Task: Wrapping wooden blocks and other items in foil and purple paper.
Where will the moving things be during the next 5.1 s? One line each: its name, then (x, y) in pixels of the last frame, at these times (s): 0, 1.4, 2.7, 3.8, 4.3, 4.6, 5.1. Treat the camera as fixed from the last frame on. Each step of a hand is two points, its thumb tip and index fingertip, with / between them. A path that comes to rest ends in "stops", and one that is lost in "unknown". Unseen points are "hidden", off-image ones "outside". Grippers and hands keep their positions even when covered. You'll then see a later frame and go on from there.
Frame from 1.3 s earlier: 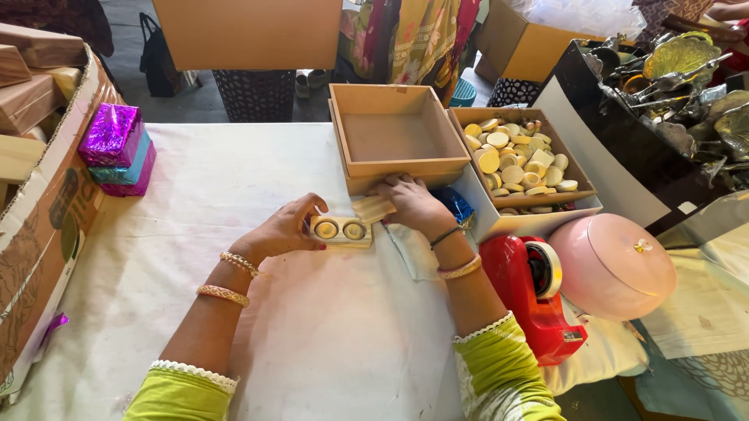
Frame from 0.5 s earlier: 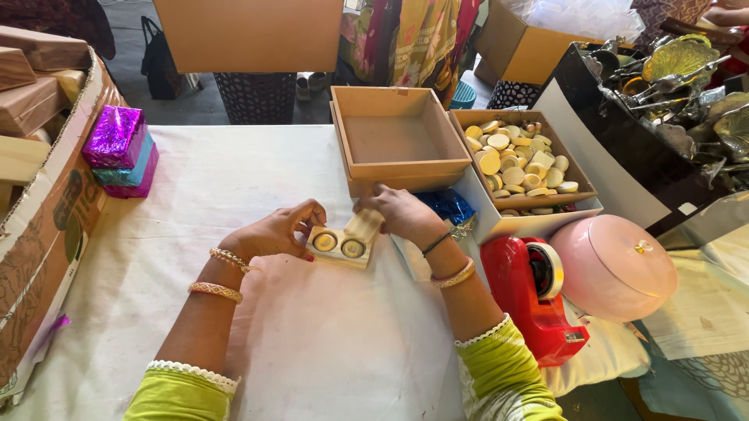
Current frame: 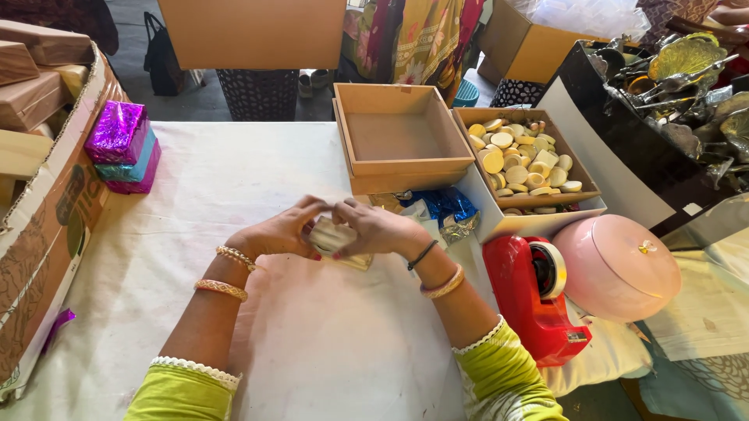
small wooden box with two round wells: (342, 248) (349, 206) stops
purple and silver foil sheet: hidden outside outside (285, 233) (315, 224) (310, 230) (307, 207)
left hand: (317, 258)/(340, 199) (262, 310)/(237, 260) outside (260, 175)/(245, 170) (276, 228)/(270, 190) (289, 236)/(293, 217) (337, 280)/(328, 271)
right hand: (334, 254)/(334, 225) (323, 243)/(349, 239) (323, 240)/(353, 233) (295, 241)/(292, 202) (350, 185)/(342, 190) (350, 191)/(342, 195) (347, 201)/(344, 196)

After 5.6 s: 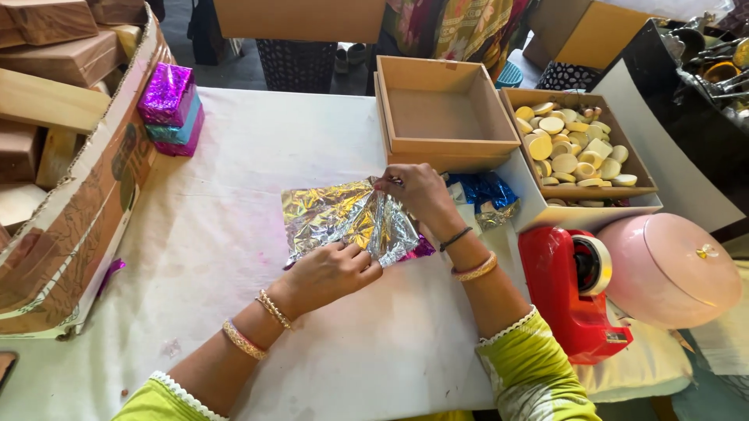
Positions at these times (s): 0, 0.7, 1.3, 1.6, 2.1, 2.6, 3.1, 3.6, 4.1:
small wooden box with two round wells: (380, 194) (380, 194) (380, 194) (380, 194) (380, 194) (380, 194) (388, 194) (399, 178) (348, 227)
purple and silver foil sheet: (350, 221) (339, 243) (333, 238) (336, 238) (339, 241) (344, 244) (357, 253) (361, 247) (349, 247)
left hand: (359, 272)/(362, 268) (364, 255)/(364, 231) (353, 273)/(361, 225) (355, 270)/(361, 221) (350, 285)/(359, 219) (303, 252)/(301, 213) (322, 266)/(353, 241) (353, 268)/(348, 215) (352, 260)/(329, 199)
right hand: (374, 185)/(379, 182) (358, 194)/(375, 191) (388, 254)/(373, 245) (414, 271)/(411, 264) (376, 264)/(362, 247) (396, 249)/(392, 212) (392, 197)/(400, 175) (396, 193)/(410, 165) (351, 245)/(356, 210)

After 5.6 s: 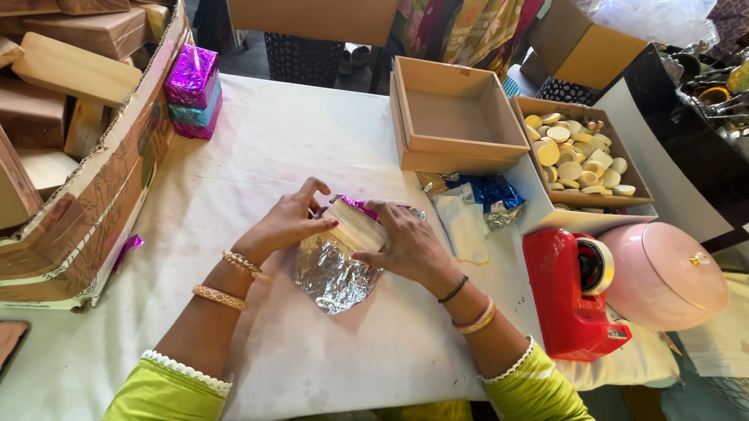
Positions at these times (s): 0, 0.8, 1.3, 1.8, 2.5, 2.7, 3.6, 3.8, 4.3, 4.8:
small wooden box with two round wells: (355, 228) (357, 235) (356, 236) (356, 236) (350, 248) (349, 249) (361, 244) stops
purple and silver foil sheet: (342, 264) (344, 264) (344, 260) (345, 247) (346, 262) (345, 260) (353, 261) (353, 261) (352, 260) (346, 259)
left hand: (336, 224)/(327, 194) (312, 224)/(315, 200) (336, 199)/(336, 194) (315, 195)/(320, 196) (314, 237)/(322, 229) (297, 234)/(303, 233) (337, 248)/(344, 240) stops
right hand: (352, 258)/(371, 204) (367, 267)/(373, 204) (383, 223)/(404, 200) (385, 216)/(405, 170) (378, 266)/(386, 244) (380, 262)/(389, 243) (387, 254)/(396, 243) (393, 251)/(403, 241) (403, 235)/(406, 231) (378, 290)/(371, 280)

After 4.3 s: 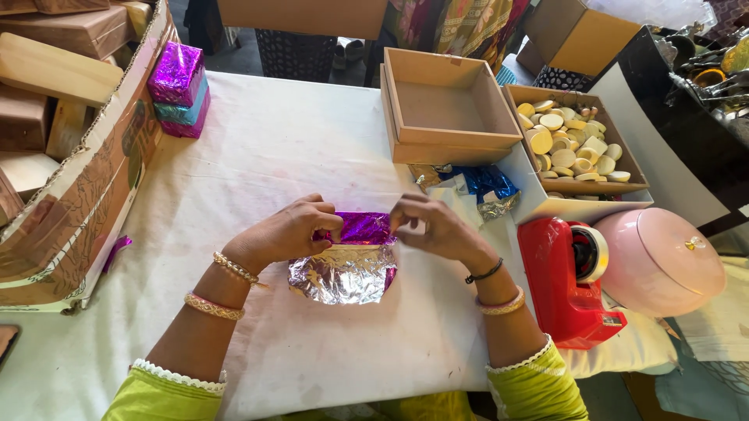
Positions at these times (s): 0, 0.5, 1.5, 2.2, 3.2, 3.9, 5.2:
small wooden box with two round wells: (356, 241) (352, 243) hidden (341, 236) (353, 217) (361, 227) (352, 223)
purple and silver foil sheet: (345, 257) (339, 257) (341, 226) (340, 227) (323, 238) (330, 229) (346, 219)
left hand: (327, 248)/(334, 238) (327, 249)/(333, 241) (314, 216)/(309, 210) (318, 252)/(315, 202) (297, 209)/(300, 207) (316, 246)/(310, 193) (282, 188)/(286, 170)
right hand: (396, 232)/(399, 227) (372, 287)/(365, 277) (374, 208)/(380, 206) (352, 254)/(356, 209) (358, 227)/(372, 198) (377, 246)/(366, 207) (400, 195)/(406, 182)

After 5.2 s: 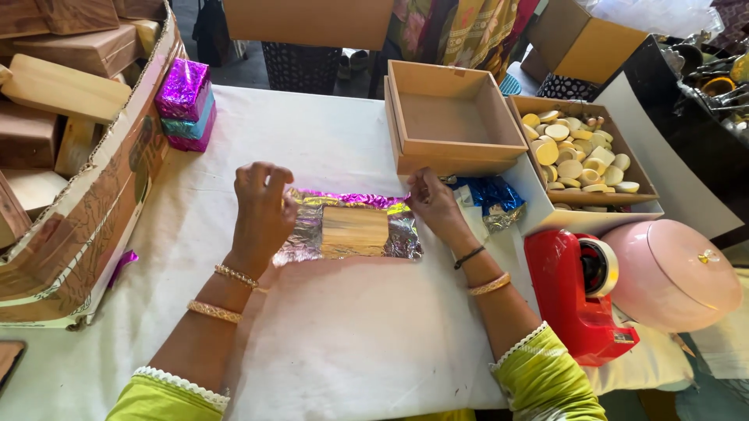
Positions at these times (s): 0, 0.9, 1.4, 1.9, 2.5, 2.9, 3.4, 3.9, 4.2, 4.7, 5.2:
small wooden box with two round wells: (355, 229) (350, 222) (349, 224) (348, 232) (349, 232) (349, 232) (349, 228) (353, 231) (351, 226) (358, 220) (369, 189)
purple and silver foil sheet: (349, 225) (353, 221) (351, 223) (349, 223) (349, 221) (348, 220) (345, 216) (355, 222) (340, 221) (333, 229) (343, 230)
left hand: (285, 194)/(289, 176) (337, 239)/(334, 197) (314, 209)/(320, 176) (302, 219)/(309, 215) (325, 238)/(332, 214) (323, 236)/(326, 226) (338, 240)/(326, 233) (330, 223)/(328, 216) (310, 223)/(320, 189) (299, 212)/(301, 209) (317, 233)/(322, 199)
right hand: (403, 200)/(409, 187) (398, 203)/(393, 194) (386, 204)/(382, 193) (385, 222)/(389, 216) (366, 237)/(362, 216) (358, 259)/(370, 233) (362, 220)/(368, 213) (374, 216)/(386, 208) (370, 247)/(367, 220) (363, 245)/(368, 202) (364, 213)/(386, 177)

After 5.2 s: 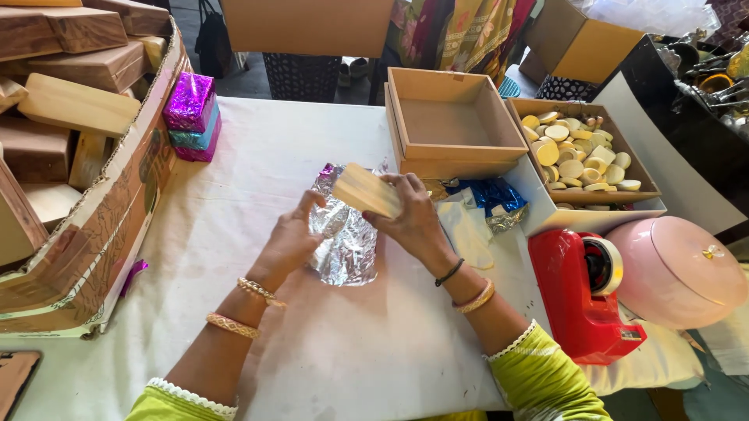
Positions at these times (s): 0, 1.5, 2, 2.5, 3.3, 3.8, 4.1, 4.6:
small wooden box with two round wells: (367, 192) (349, 230) (346, 233) (349, 234) (351, 245) (352, 246) (351, 244) (347, 240)
purple and silver foil sheet: (344, 234) (352, 255) (349, 242) (350, 243) (352, 251) (359, 252) (355, 250) (348, 246)
left hand: (318, 237)/(323, 204) (322, 218)/(304, 202) (335, 196)/(330, 194) (335, 200)/(330, 181) (327, 219)/(327, 211) (323, 246)/(317, 230) (309, 219)/(302, 209) (317, 207)/(306, 195)
right hand: (364, 216)/(384, 179) (357, 249)/(362, 209) (352, 253)/(355, 211) (355, 252)/(359, 211) (373, 237)/(374, 229) (379, 241)/(383, 230) (374, 241)/(360, 220) (363, 240)/(354, 226)

